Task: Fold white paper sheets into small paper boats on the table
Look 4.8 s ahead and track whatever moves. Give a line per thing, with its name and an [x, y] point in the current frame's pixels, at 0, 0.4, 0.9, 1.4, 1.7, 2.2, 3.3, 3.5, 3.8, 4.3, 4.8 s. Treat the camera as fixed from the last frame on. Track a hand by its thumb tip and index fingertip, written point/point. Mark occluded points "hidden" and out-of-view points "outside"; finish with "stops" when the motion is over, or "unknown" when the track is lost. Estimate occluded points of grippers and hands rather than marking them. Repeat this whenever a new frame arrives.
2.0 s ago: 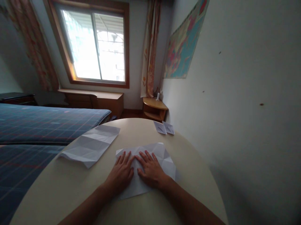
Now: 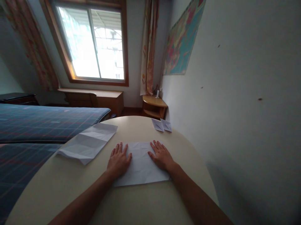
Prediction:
creased white paper sheet: [141, 162] [140, 162] [140, 163] [141, 162] [140, 163] [141, 162] [136, 161] [135, 167] [133, 172] [129, 167] [134, 163]
left hand: [130, 154]/[127, 145] [127, 154]/[126, 145] [128, 156]/[125, 147] [130, 160]/[134, 150] [130, 161]/[130, 150] [127, 161]/[128, 150] [122, 162]/[118, 153] [125, 163]/[125, 154] [129, 168]/[131, 155] [127, 165]/[127, 153] [132, 166]/[131, 153]
right hand: [148, 152]/[150, 143] [140, 150]/[141, 143] [145, 151]/[148, 143] [134, 163]/[136, 151] [147, 161]/[150, 150] [129, 156]/[131, 146] [136, 156]/[139, 145] [134, 163]/[134, 149] [140, 156]/[140, 146] [134, 160]/[138, 147] [136, 160]/[137, 147]

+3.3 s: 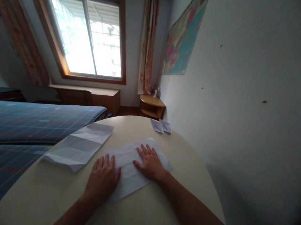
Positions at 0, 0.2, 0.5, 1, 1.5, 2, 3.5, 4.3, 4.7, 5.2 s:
creased white paper sheet: [134, 166] [132, 174] [130, 180] [126, 174] [131, 170] [133, 165] [135, 167] [131, 155] [135, 162] [136, 169]
left hand: [118, 168]/[114, 158] [122, 169]/[122, 159] [126, 176]/[129, 160] [123, 172]/[124, 158] [129, 173]/[128, 157] [130, 168]/[130, 154] [121, 154]/[119, 149] [116, 149]/[111, 147] [117, 155]/[114, 144] [128, 170]/[132, 158]
right hand: [134, 162]/[137, 148] [132, 170]/[131, 154] [139, 162]/[139, 149] [132, 167]/[136, 151] [134, 166]/[135, 151] [135, 168]/[134, 151] [148, 149]/[149, 151] [146, 146]/[146, 146] [148, 151]/[149, 148] [144, 153]/[143, 144]

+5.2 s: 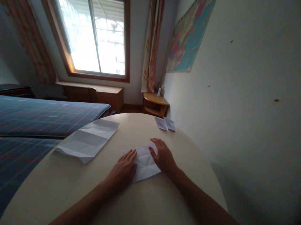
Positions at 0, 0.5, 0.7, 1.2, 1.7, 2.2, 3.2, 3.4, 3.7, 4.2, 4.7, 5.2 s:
creased white paper sheet: [142, 163] [142, 164] [142, 164] [142, 164] [142, 165] [142, 164] [137, 166] [129, 168] [130, 166] [137, 160] [138, 161] [139, 158]
left hand: [135, 164]/[138, 153] [134, 164]/[138, 154] [135, 164]/[138, 154] [134, 165]/[137, 154] [131, 160]/[137, 152] [137, 162]/[138, 150] [136, 162]/[135, 155] [134, 163]/[133, 151] [134, 167]/[139, 154] [136, 168]/[142, 157] [136, 175]/[145, 168] [135, 187]/[142, 167]
right hand: [150, 148]/[149, 140] [148, 152]/[152, 142] [146, 152]/[148, 141] [148, 152]/[153, 142] [134, 172]/[134, 153] [148, 155]/[151, 143] [141, 174]/[140, 156] [144, 177]/[139, 162] [152, 168]/[140, 158] [147, 161]/[143, 154] [145, 157]/[145, 145] [147, 161]/[141, 155]

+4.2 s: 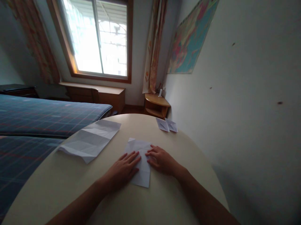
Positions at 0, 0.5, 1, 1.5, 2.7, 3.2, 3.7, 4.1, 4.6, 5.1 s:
creased white paper sheet: [138, 161] [139, 162] [140, 159] [140, 157] [140, 152] [140, 151] [139, 153] [138, 155] stops
left hand: [137, 169]/[143, 158] [138, 176]/[146, 169] [136, 188]/[143, 168] [136, 182]/[142, 168] [132, 158]/[132, 158] [134, 161]/[137, 158] [134, 160]/[131, 150] unknown
right hand: [148, 162]/[144, 155] [147, 158]/[146, 146] [148, 162]/[142, 156] [147, 163]/[142, 158] [147, 162]/[141, 156] [146, 162]/[141, 158] [143, 168]/[138, 163] [144, 171]/[138, 159] [143, 170]/[142, 152] [146, 179]/[144, 153]

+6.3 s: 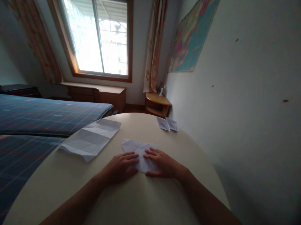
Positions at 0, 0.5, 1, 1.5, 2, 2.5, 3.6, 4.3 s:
creased white paper sheet: [141, 154] [140, 155] [139, 157] [142, 163] [144, 164] [139, 156] [140, 154] [139, 153]
left hand: [135, 169]/[141, 163] [134, 165]/[141, 163] [135, 168]/[137, 151] [138, 167]/[137, 150] [137, 174]/[142, 157] [134, 174]/[138, 154] [134, 171]/[140, 166] [134, 171]/[142, 163]
right hand: [147, 177]/[143, 156] [144, 172]/[141, 157] [142, 171]/[140, 152] [141, 168]/[142, 149] [145, 162]/[147, 147] [146, 175]/[141, 156] [151, 156]/[148, 152] [149, 156]/[144, 153]

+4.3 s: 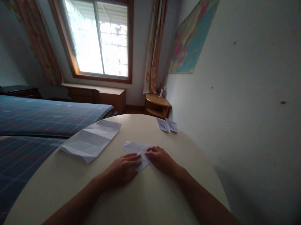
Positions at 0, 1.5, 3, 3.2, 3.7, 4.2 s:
creased white paper sheet: [140, 154] [140, 156] [144, 163] [143, 165] [143, 174] [143, 166]
left hand: [134, 172]/[143, 164] [138, 170]/[145, 166] [135, 166]/[137, 154] [132, 164]/[135, 153] [136, 167]/[139, 154] [140, 169]/[143, 160]
right hand: [149, 158]/[144, 155] [151, 158]/[147, 147] [144, 176]/[139, 161] [142, 179]/[139, 163] [142, 169]/[141, 153] [145, 164]/[147, 150]

